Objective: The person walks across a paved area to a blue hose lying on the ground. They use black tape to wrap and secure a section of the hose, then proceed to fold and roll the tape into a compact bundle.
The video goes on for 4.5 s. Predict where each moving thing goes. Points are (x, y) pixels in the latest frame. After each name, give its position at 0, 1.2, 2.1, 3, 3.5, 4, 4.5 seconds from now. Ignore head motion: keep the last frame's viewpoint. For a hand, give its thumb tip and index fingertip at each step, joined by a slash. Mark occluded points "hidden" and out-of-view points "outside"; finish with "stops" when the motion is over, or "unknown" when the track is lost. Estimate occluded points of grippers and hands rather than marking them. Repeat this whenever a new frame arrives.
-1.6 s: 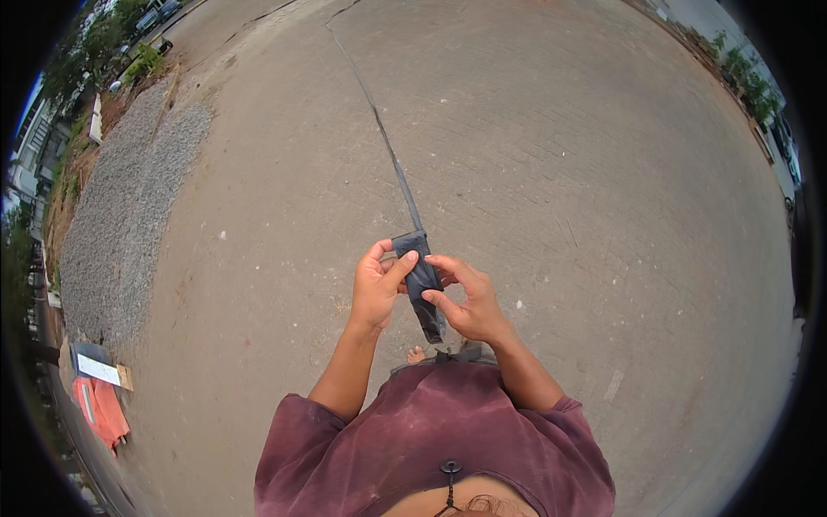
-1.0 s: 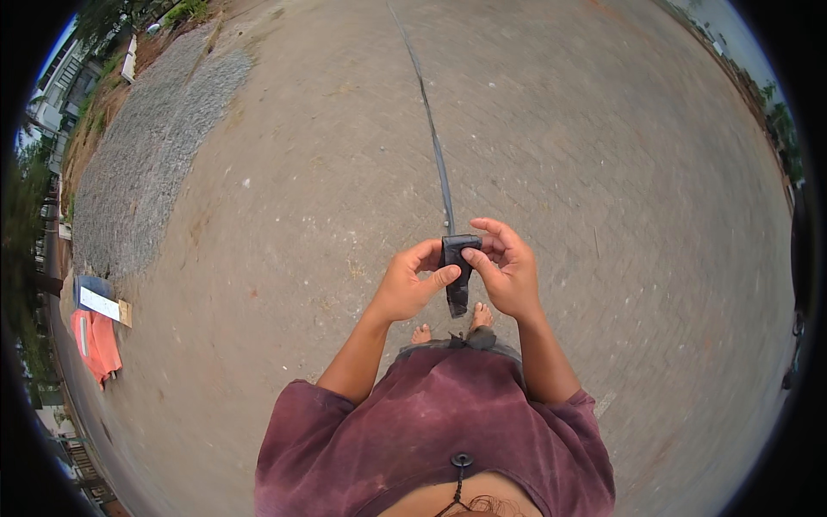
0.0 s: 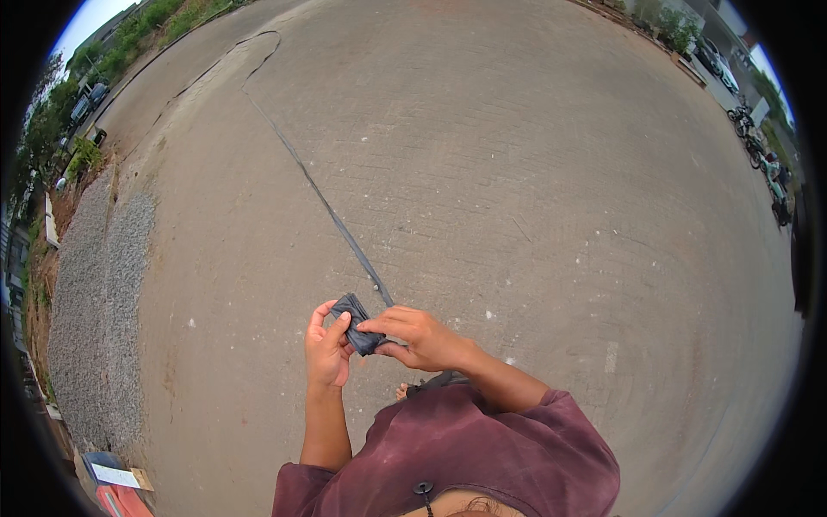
black flat hose strip with rolled end: (357, 324) (364, 311) (351, 267) (271, 205) (277, 199) (280, 186) (295, 166)
left hand: (344, 312)/(338, 302) (350, 300)/(349, 293) (337, 257)/(327, 251) (273, 209)/(274, 208) (261, 196)/(264, 192) (270, 181)/(276, 182) (282, 158)/(285, 164)
right hand: (380, 351)/(364, 330) (378, 319)/(371, 300) (363, 278)/(349, 255) (293, 198)/(276, 182) (291, 197)/(279, 190) (290, 187)/(289, 175) (302, 163)/(289, 147)

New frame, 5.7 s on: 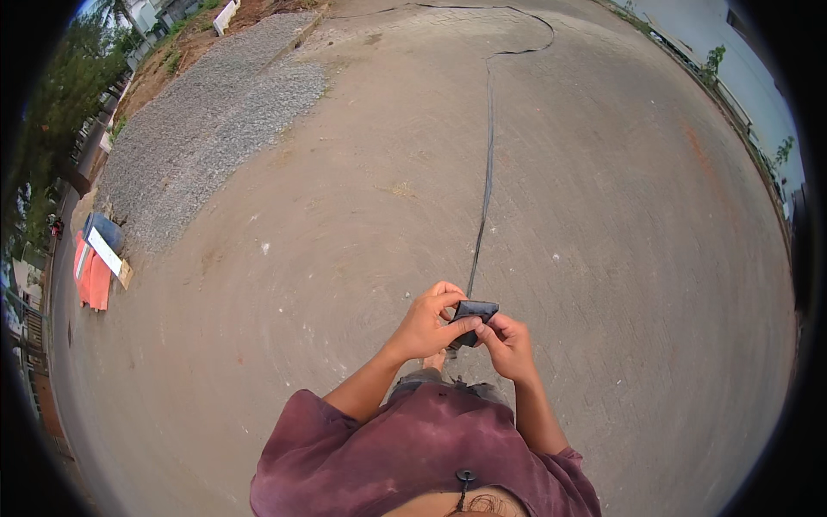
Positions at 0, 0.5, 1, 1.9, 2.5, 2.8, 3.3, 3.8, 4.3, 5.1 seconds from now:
black flat hose strip with rolled end: (473, 318) (491, 230) (522, 180) (505, 144) (487, 131) (496, 127) (499, 125) (493, 133) (490, 147) (496, 141)
left hand: (476, 317)/(471, 306) (486, 207)/(489, 218) (521, 160)/(520, 165) (506, 138)/(501, 141) (486, 126)/(476, 122) (489, 115)/(486, 116) (499, 127)/(494, 125) (498, 137)/(492, 136) (488, 141)/(472, 142) (496, 148)/(487, 146)
right hand: (478, 326)/(474, 314) (494, 255)/(510, 235) (529, 200)/(535, 171) (516, 161)/(519, 140) (505, 146)/(504, 124) (500, 134)/(499, 118) (503, 123)/(501, 111) (495, 137)/(499, 118) (500, 155)/(501, 135) (501, 145)/(509, 123)

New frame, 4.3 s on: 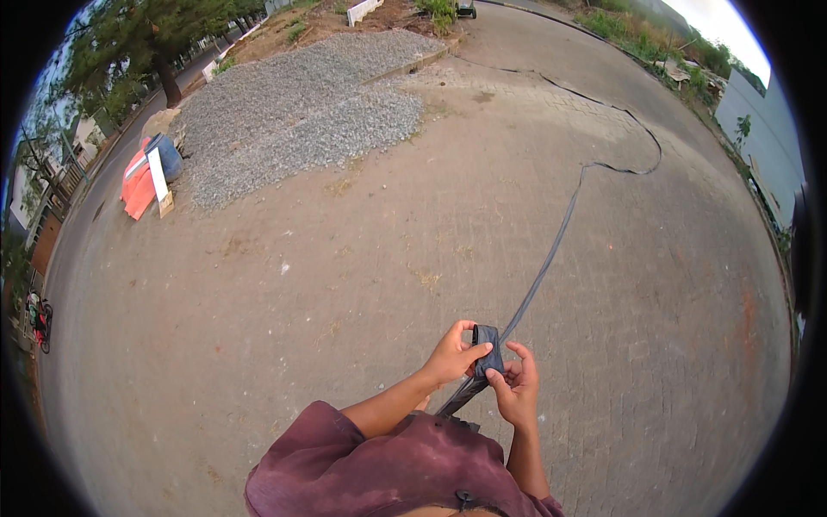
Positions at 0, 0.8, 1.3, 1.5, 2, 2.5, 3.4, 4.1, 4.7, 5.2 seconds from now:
black flat hose strip with rolled end: (487, 352) (497, 350) (491, 363) (497, 356) (493, 352) (476, 345) (474, 321) (537, 313) (569, 289) (576, 235)
left hand: (489, 344)/(479, 327) (493, 357)/(490, 342) (487, 342)/(483, 331) (491, 360)/(488, 337) (494, 359)/(492, 348) (482, 336)/(473, 321) (473, 332)/(479, 329) (535, 322)/(538, 297) (578, 282)/(564, 270) (580, 234)/(580, 220)
right hand: (487, 374)/(506, 346) (492, 368)/(524, 338) (490, 369)/(502, 354) (502, 358)/(506, 346) (494, 356)/(516, 329) (469, 371)/(488, 343) (477, 337)/(494, 315) (546, 321)/(552, 309) (581, 298)/(585, 279) (584, 244)/(585, 235)

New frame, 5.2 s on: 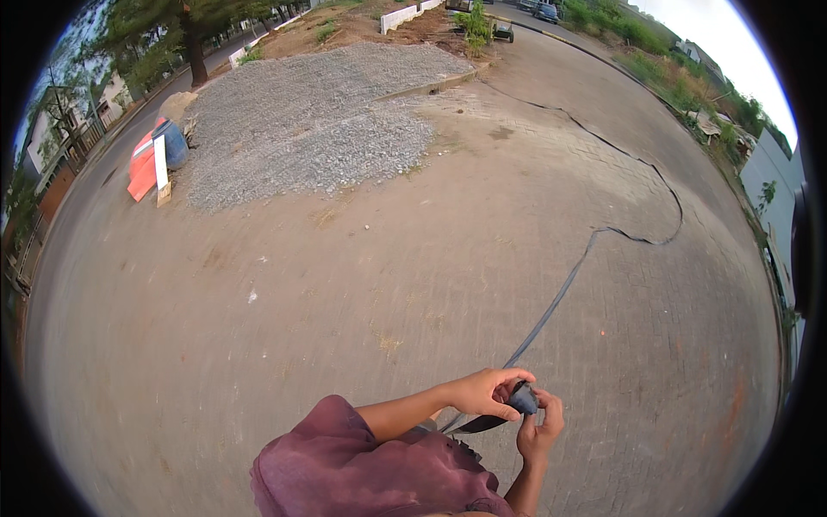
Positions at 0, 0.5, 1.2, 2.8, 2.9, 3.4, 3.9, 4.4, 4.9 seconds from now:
black flat hose strip with rolled end: (521, 399) (518, 353) (579, 337) (608, 241) (610, 240) (631, 235) (633, 240) (626, 225) (625, 232)
left hand: (518, 412)/(534, 381) (525, 346)/(520, 341) (575, 324)/(573, 319) (611, 236)/(607, 239) (614, 230)/(610, 236) (630, 228)/(628, 227) (631, 244)/(623, 233) (628, 215)/(622, 213) (627, 227)/(623, 226)
right hand: (531, 406)/(535, 397) (520, 367)/(532, 355) (580, 339)/(583, 333) (604, 251)/(614, 238) (609, 247)/(616, 237) (630, 229)/(630, 231) (632, 231)/(636, 230) (630, 239)/(633, 221) (630, 236)/(625, 234)

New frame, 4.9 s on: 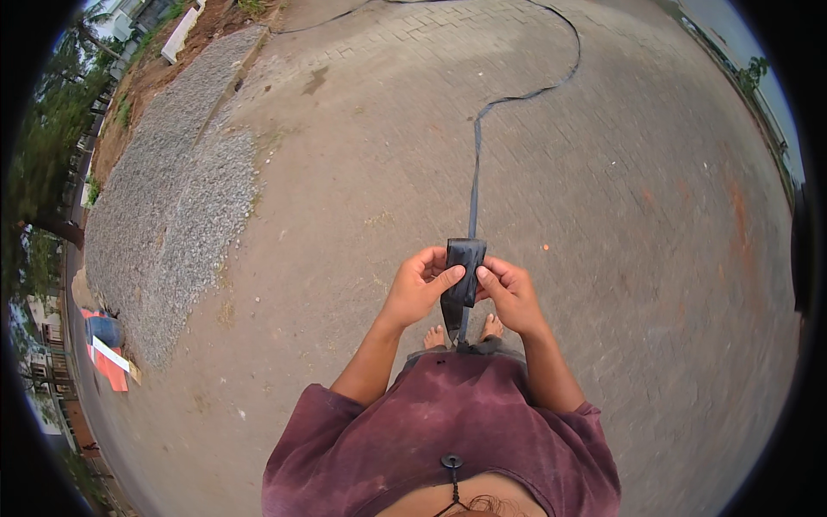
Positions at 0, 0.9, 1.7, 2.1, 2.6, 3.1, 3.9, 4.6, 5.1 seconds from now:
black flat hose strip with rolled end: (465, 270) (466, 262) (503, 262) (528, 259) (524, 237) (471, 148) (461, 116) (484, 82) (491, 72)
left hand: (461, 269)/(460, 253) (443, 257)/(439, 236) (481, 255)/(479, 226) (521, 260)/(529, 237) (514, 229)/(517, 217) (457, 134)/(461, 128) (447, 101)/(458, 104) (487, 98)/(474, 78) (480, 85)/(478, 83)
right hand: (479, 273)/(470, 262) (477, 264)/(474, 257) (520, 261)/(511, 236) (537, 265)/(529, 227) (531, 247)/(523, 199) (486, 160)/(487, 128) (464, 132)/(465, 99) (482, 82)/(487, 71) (499, 84)/(497, 66)

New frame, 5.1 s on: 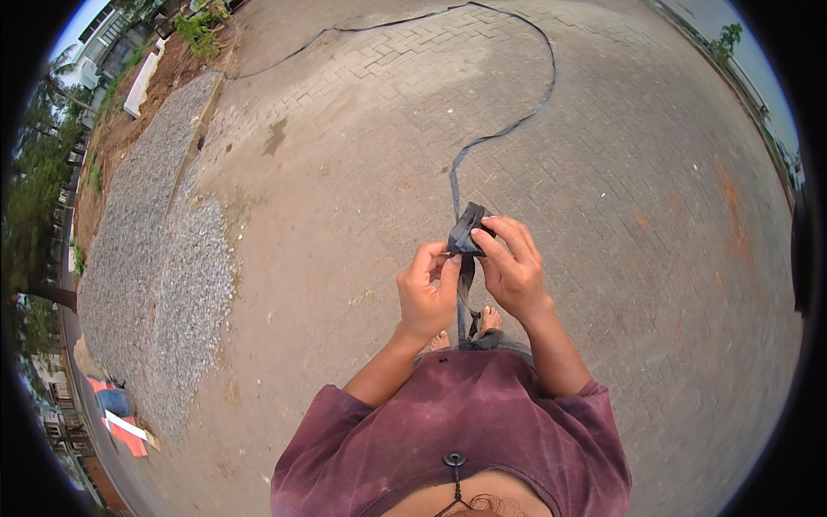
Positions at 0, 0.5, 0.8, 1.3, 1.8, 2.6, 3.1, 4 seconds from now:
black flat hose strip with rolled end: (470, 233) (469, 250) (472, 257) (455, 258) (471, 261) (485, 250) (483, 243) (389, 114)
left hand: (456, 256)/(453, 249) (452, 260)/(468, 281) (459, 276)/(461, 285) (455, 256)/(440, 236) (464, 269)/(453, 239) (456, 246)/(453, 224) (470, 249)/(467, 230) (391, 117)/(371, 98)
right hand: (481, 250)/(478, 233) (489, 254)/(479, 245) (487, 259)/(489, 243) (494, 260)/(483, 233) (474, 282)/(467, 254) (488, 264)/(486, 241) (485, 250)/(506, 200) (417, 185)/(421, 180)

